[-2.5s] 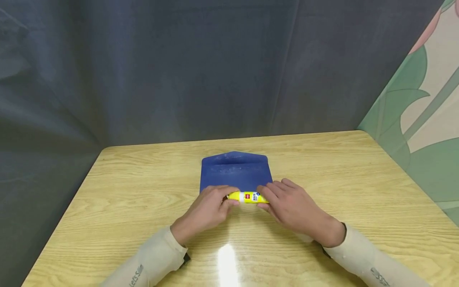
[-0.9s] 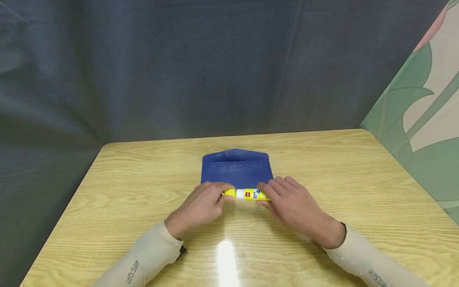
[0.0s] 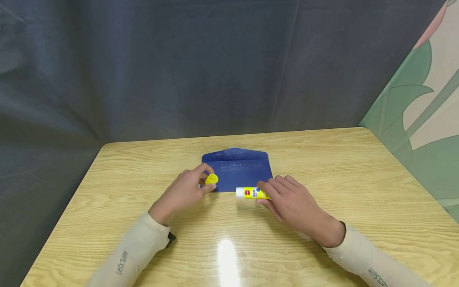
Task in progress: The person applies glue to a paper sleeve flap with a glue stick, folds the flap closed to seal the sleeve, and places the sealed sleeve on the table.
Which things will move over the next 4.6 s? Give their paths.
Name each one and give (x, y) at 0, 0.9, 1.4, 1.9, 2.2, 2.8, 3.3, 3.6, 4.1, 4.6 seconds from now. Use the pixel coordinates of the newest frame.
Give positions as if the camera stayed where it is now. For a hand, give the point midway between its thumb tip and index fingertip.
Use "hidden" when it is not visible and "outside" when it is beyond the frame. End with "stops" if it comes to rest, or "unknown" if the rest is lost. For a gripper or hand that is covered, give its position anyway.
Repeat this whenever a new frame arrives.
yellow glue stick: (254, 193) (257, 189) (258, 188) (258, 189) (258, 189) (257, 188) (249, 192) (245, 187) (244, 191) (243, 192)
yellow glue stick cap: (212, 180) (210, 192) (224, 210) (227, 213) stops
left hand: (220, 183) (216, 195) (229, 213) (232, 218) (232, 220) (220, 187) (240, 184) (250, 182) (250, 193) (248, 195)
right hand: (263, 194) (266, 190) (267, 190) (266, 191) (267, 192) (265, 190) (256, 193) (252, 189) (255, 193) (261, 192)

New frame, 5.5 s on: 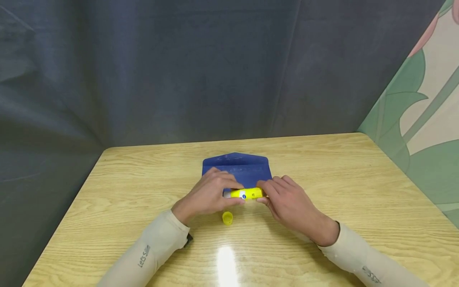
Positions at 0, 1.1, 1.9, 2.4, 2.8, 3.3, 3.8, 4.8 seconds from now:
right hand: (262, 193) (269, 195) (260, 190) (261, 191) (262, 191) (263, 194) (265, 198) (271, 202)

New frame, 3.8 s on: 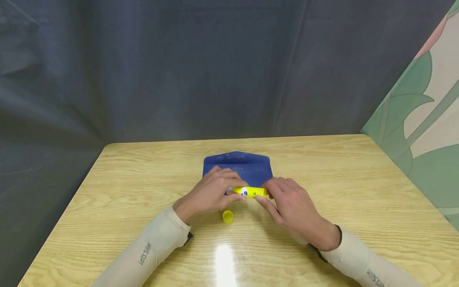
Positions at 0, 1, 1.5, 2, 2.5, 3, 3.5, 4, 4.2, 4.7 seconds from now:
yellow glue stick: (248, 192) (250, 196) (248, 191) (250, 195) (249, 195) (252, 188) (262, 185) stops
left hand: (252, 194) (254, 198) (252, 194) (253, 198) (253, 199) (243, 189) (228, 190) (224, 197) (228, 199) (227, 200)
right hand: (266, 197) (272, 202) (264, 198) (270, 200) (270, 202) (270, 192) (272, 182) stops

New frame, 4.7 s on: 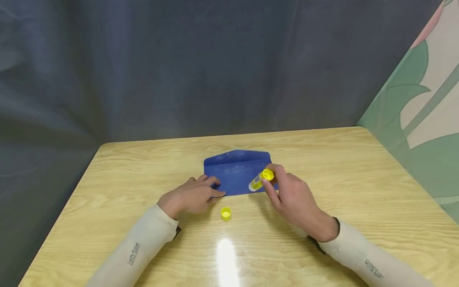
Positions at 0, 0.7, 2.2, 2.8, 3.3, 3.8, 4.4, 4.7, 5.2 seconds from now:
yellow glue stick: (260, 180) (238, 164) (219, 167) (222, 168) (228, 170) (231, 171) (233, 166) (234, 168) (238, 170)
right hand: (269, 176) (240, 156) (221, 168) (224, 169) (231, 171) (233, 172) (235, 168) (237, 168) (240, 171)

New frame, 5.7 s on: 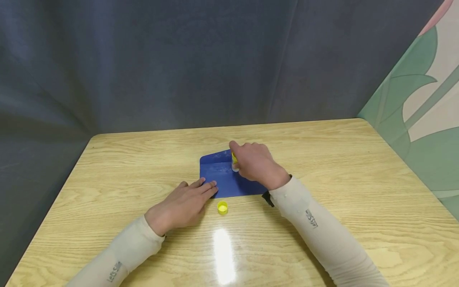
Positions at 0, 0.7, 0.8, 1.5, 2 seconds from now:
yellow glue stick: (235, 162) (226, 162) (228, 162) (260, 159) (261, 153)
right hand: (238, 162) (229, 162) (231, 162) (264, 159) (264, 150)

